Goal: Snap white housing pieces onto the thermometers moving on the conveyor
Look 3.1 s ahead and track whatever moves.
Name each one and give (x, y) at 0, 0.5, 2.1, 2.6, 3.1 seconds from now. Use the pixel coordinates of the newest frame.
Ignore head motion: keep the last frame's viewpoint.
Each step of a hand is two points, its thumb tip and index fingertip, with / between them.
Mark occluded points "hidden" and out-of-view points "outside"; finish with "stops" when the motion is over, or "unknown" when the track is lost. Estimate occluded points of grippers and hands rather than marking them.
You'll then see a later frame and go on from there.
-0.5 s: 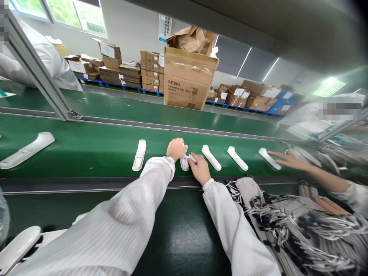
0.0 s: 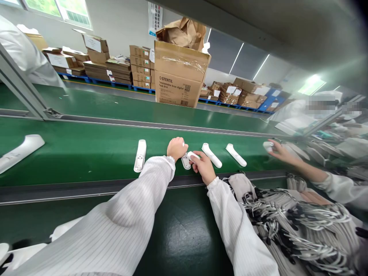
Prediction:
white thermometer: (186, 159) (195, 159) (219, 153) stops
white thermometer: (140, 156) (140, 156) (177, 157) (187, 155) (197, 156)
white housing cover: (193, 156) (199, 163) (223, 160) stops
left hand: (184, 144)/(184, 145) (192, 144)/(192, 145) (183, 145)/(186, 145) (188, 148)/(188, 141) (195, 146)/(192, 146)
right hand: (192, 156)/(192, 153) (197, 166)/(199, 161) (115, 272)/(130, 237) unknown

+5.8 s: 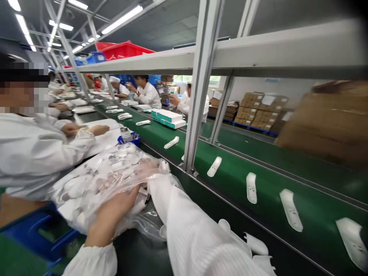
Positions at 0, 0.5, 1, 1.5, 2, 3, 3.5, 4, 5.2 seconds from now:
white thermometer: hidden (299, 206) (299, 206) (299, 206) (299, 206) (364, 246) outside outside hidden
white thermometer: hidden (251, 184) (251, 184) (251, 184) (251, 184) (251, 184) (251, 184) (251, 184) outside
bunch of white housing covers: (135, 184) (178, 199) outside outside hidden hidden hidden hidden hidden
clear plastic bag: (106, 188) (142, 188) (184, 188) (184, 188) hidden hidden hidden hidden hidden

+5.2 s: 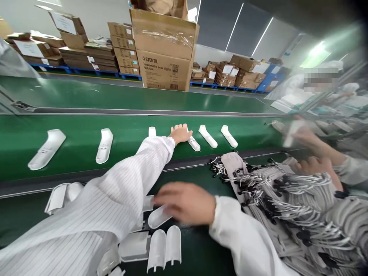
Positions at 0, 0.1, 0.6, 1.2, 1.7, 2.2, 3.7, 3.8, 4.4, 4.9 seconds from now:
white thermometer: (192, 141) (193, 143) (195, 145) (199, 142) (205, 138) (205, 138) hidden hidden hidden hidden
white thermometer: (152, 133) (152, 133) (152, 133) (152, 133) (180, 138) (187, 138) (204, 136) stops
white thermometer: (104, 146) (104, 146) (104, 146) (104, 146) (104, 146) (104, 146) (173, 141) (176, 141) (187, 141) (195, 138)
white thermometer: (47, 150) (47, 150) (47, 150) (47, 150) (47, 150) (47, 150) (47, 150) (47, 150) (47, 150) (158, 141)
white housing cover: (159, 218) (152, 233) (203, 145) (200, 149) (208, 144) (208, 144) hidden hidden hidden hidden
white housing cover: hidden hidden (172, 238) (172, 238) (172, 238) (197, 139) (209, 142) stops
white housing cover: hidden hidden hidden hidden hidden hidden (182, 153) (185, 152) (193, 149) (200, 145)
left hand: (192, 132)/(188, 125) (191, 132)/(189, 129) (197, 135)/(196, 131) (201, 133)/(200, 132) (190, 128)/(187, 123) (193, 131)/(189, 128) (183, 131)/(182, 131) (185, 131)/(184, 130) (195, 133)/(192, 129) (175, 129)/(175, 128)
right hand: (170, 199)/(160, 195) (159, 225)/(148, 226) (205, 144)/(200, 140) (202, 154)/(199, 145) (177, 226)/(170, 211) (203, 146)/(195, 138) (186, 157)/(181, 149) (189, 157)/(183, 150) (197, 152)/(195, 146) (201, 149)/(198, 142)

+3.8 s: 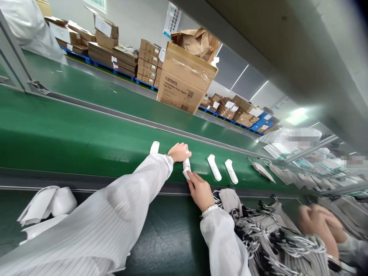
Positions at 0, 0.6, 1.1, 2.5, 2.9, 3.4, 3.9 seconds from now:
white thermometer: (186, 164) (193, 166) (203, 165) (219, 171) stops
white thermometer: (155, 148) (155, 148) (172, 163) (171, 157) (133, 154) (139, 156) (151, 158)
white housing cover: (187, 176) (194, 173) (202, 172) (224, 179) stops
white housing cover: hidden hidden hidden hidden (164, 210) (133, 165) (150, 164)
left hand: (190, 153)/(188, 151) (199, 157)/(196, 152) (182, 149)/(181, 146) (180, 145)/(174, 144) (142, 141)/(137, 140) (146, 143)/(143, 143) (154, 145)/(151, 145)
right hand: (189, 181)/(186, 172) (197, 178)/(196, 171) (202, 176)/(201, 167) (248, 164)/(239, 168) (165, 205)/(160, 199) (135, 173)/(134, 162) (152, 170)/(153, 160)

